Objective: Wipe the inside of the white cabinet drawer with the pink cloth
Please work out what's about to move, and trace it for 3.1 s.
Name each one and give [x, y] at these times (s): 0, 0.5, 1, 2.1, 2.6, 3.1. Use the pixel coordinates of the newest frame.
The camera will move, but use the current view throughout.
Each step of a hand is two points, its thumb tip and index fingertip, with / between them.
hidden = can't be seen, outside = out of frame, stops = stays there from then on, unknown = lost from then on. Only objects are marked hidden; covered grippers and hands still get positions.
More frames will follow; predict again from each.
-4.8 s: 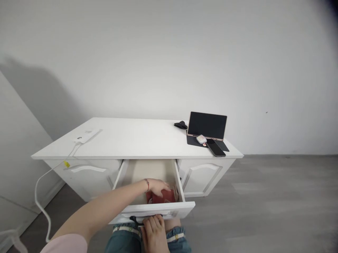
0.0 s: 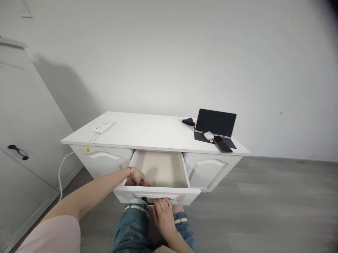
pink patterned cloth: [140, 184] [115, 173] [122, 212] [166, 170] [166, 172] [166, 174]
white drawer with black handle: [158, 179] [160, 179] [158, 172] [157, 166] stops
left hand: [138, 188]/[144, 190] [110, 178]/[112, 166] [121, 207]/[118, 201] [164, 179]/[167, 172] unknown
right hand: [155, 206]/[152, 204] [155, 207]/[152, 205] [157, 189]/[154, 189] [163, 187]/[157, 179] [172, 176]/[170, 174] [162, 183]/[158, 176]

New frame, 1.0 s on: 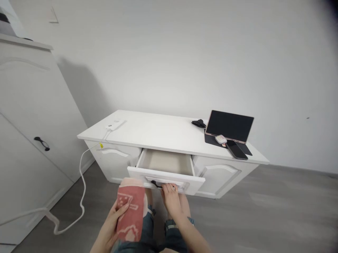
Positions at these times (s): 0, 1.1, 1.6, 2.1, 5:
pink patterned cloth: [130, 209] [174, 171] [174, 173] [174, 175] [143, 182]
left hand: [129, 204]/[127, 198] [171, 180]/[175, 174] unknown
right hand: [164, 189]/[161, 189] [170, 189]/[164, 180] [180, 179]/[178, 176] [170, 185]/[165, 177] [168, 182]/[165, 182]

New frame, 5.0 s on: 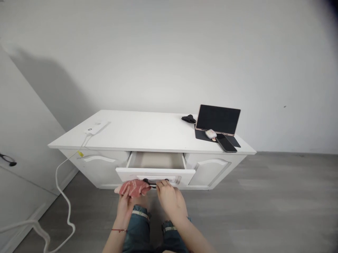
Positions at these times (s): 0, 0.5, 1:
pink patterned cloth: [133, 188] [138, 184] [133, 202]
left hand: [132, 187]/[131, 184] [132, 180]/[129, 176] [126, 197]/[127, 193]
right hand: [159, 186]/[156, 186] [160, 185]/[156, 184] [159, 174]/[157, 175]

